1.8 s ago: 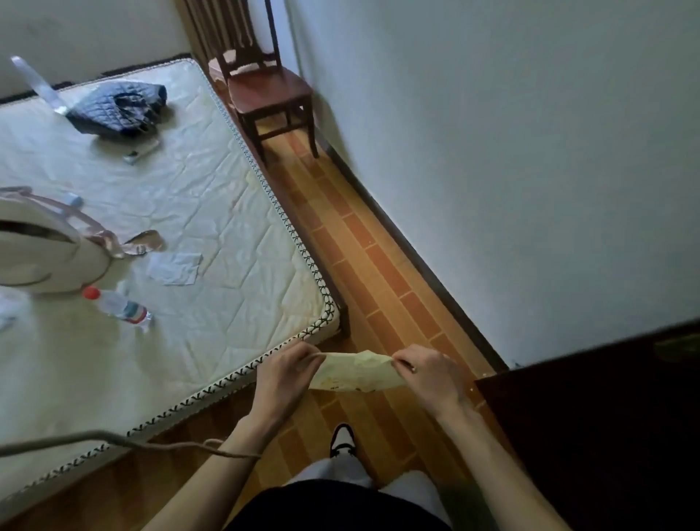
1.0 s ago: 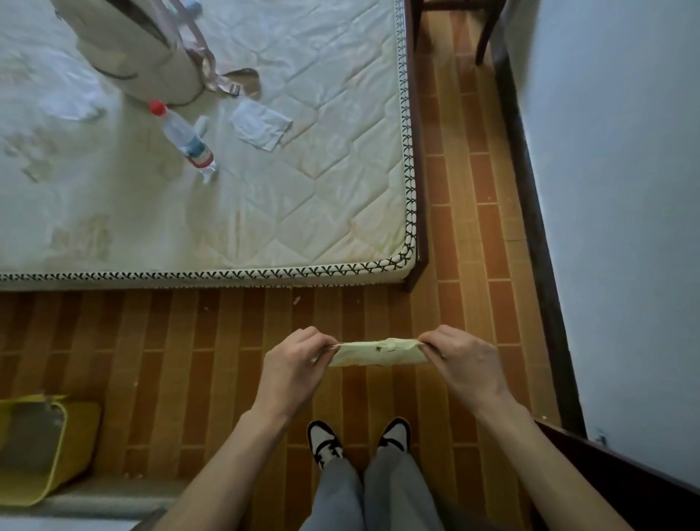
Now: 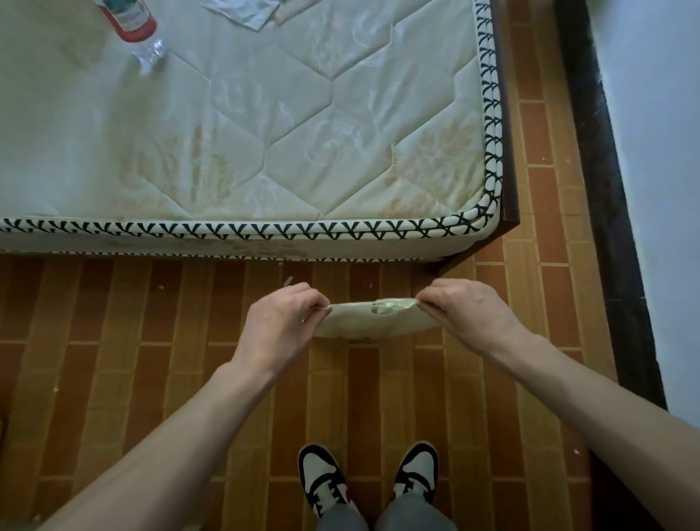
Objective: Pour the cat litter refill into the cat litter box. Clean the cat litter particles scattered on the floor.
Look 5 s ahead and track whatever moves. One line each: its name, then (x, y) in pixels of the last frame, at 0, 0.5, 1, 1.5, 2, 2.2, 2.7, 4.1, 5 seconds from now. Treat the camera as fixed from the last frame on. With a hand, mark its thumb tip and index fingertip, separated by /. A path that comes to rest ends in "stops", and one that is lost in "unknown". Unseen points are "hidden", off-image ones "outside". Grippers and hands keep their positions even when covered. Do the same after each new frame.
pale yellow-green flat bag: (372, 319) (357, 278) (319, 279) (319, 279) (319, 279) (319, 279) (319, 279) hidden hidden
left hand: (326, 310)/(328, 306) (307, 248)/(306, 255) (278, 273)/(270, 251) unknown
right hand: (421, 303)/(419, 301) (422, 265)/(418, 266) (388, 293)/(382, 257) unknown

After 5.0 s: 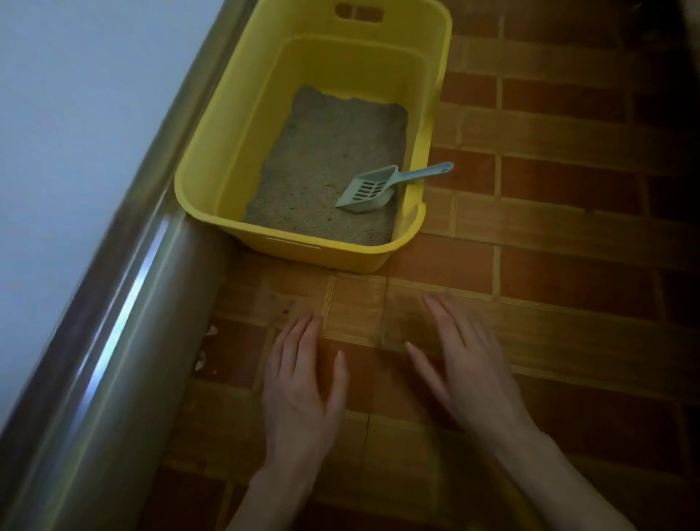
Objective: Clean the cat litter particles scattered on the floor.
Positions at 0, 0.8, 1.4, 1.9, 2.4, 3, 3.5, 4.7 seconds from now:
left hand: (338, 355)/(319, 319) (287, 342)/(300, 320) (276, 333)/(305, 316) (273, 337)/(307, 319) (296, 342)/(335, 320) (297, 343)/(332, 323) (301, 341)/(337, 322) (301, 349)/(335, 328)
right hand: (413, 346)/(429, 297) (375, 323)/(398, 315) (380, 315)/(370, 306) (360, 309)/(363, 314) (308, 352)/(312, 335) (409, 298)/(420, 312) (402, 259)/(418, 259) (348, 333)/(358, 345)

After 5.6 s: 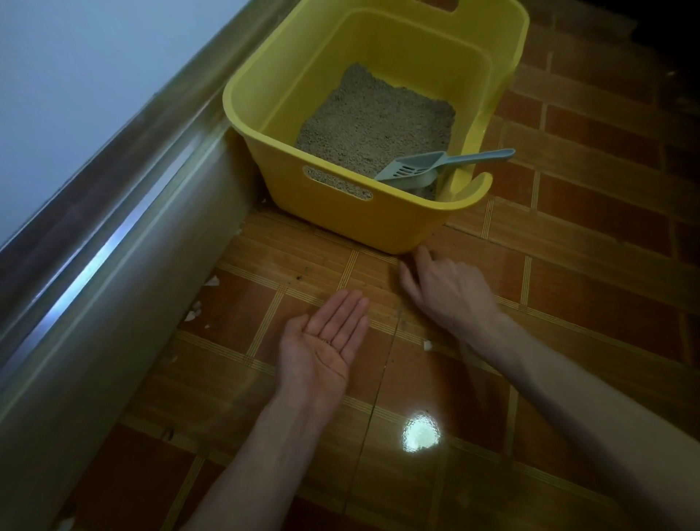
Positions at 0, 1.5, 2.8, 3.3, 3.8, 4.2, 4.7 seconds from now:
small bunch of grey cat litter particles: (328, 345) (320, 342) (332, 343) (339, 348) (342, 353) (355, 366) (355, 369)
left hand: (310, 316)/(349, 300) (298, 315)/(339, 300) (312, 317)/(352, 300) (319, 320)/(358, 304) (322, 326)/(363, 309) (331, 334)/(373, 320) (342, 341)/(375, 324)
right hand: (399, 262)/(418, 265) (401, 325)/(388, 292) (459, 299)/(453, 295) (414, 307)/(435, 304) (450, 322)/(441, 319) (369, 338)/(375, 345) (445, 320)/(451, 338)

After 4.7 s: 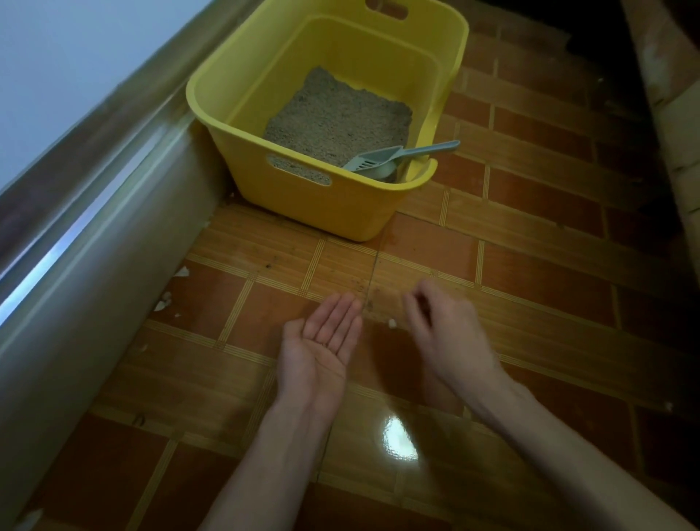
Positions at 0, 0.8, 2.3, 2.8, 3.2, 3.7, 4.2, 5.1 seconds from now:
small bunch of grey cat litter particles: (324, 346) (298, 341) (294, 351) (283, 352) (282, 355) (290, 355) stops
left hand: (311, 320)/(342, 303) (280, 315)/(313, 294) (277, 324)/(311, 302) (264, 327)/(299, 305) (260, 329)/(297, 307) (266, 329)/(302, 310) (280, 327)/(314, 307) (278, 329)/(315, 307)
right hand: (403, 294)/(410, 310) (368, 285)/(368, 281) (362, 257)/(379, 266) (365, 279)/(355, 271) (369, 275)/(363, 277) (285, 319)/(292, 322) (342, 307)/(351, 324) (368, 290)/(385, 294)

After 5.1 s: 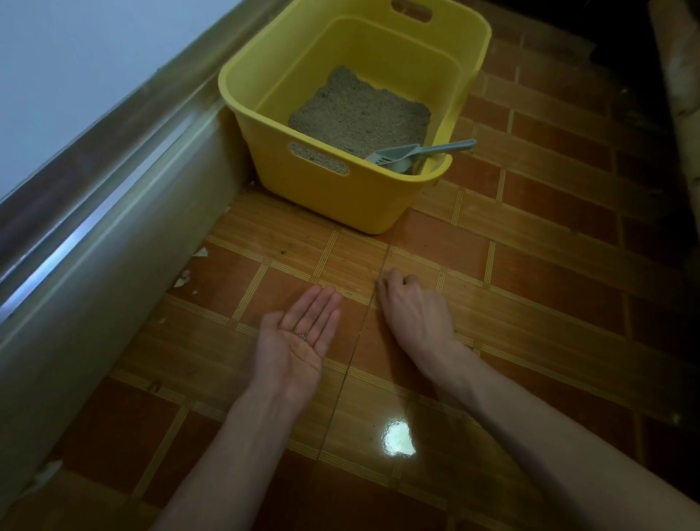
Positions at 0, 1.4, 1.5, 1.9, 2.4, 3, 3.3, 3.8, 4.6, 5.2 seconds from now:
small bunch of grey cat litter particles: (303, 338) (316, 291) (320, 275) hidden hidden hidden hidden hidden hidden hidden
left hand: (290, 310)/(325, 292) (295, 264)/(338, 250) (298, 244)/(346, 234) unknown
right hand: (378, 280)/(393, 286) (417, 240)/(416, 262) (430, 227)/(424, 252) unknown

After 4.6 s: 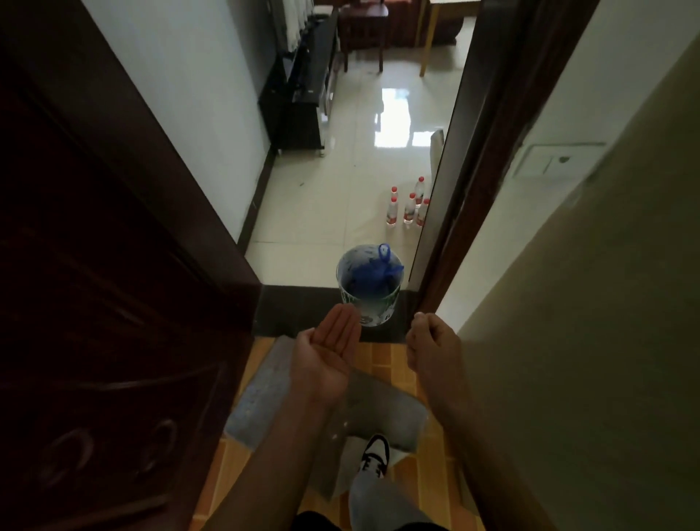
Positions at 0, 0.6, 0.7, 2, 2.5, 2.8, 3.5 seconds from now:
small bunch of grey cat litter particles: (330, 348) (327, 244) (327, 232) hidden hidden hidden hidden
left hand: (322, 331)/(348, 313) (320, 232)/(342, 218) (320, 222)/(340, 209) (345, 222)/(355, 226) (354, 225)/(360, 224) (360, 231)/(365, 226) (363, 232)/(363, 225)
right hand: (417, 317)/(407, 340) (389, 217)/(380, 232) (387, 207)/(378, 220) (387, 234)/(383, 242) (387, 233)/(384, 241) (385, 229)/(384, 236) (385, 231)/(384, 228)

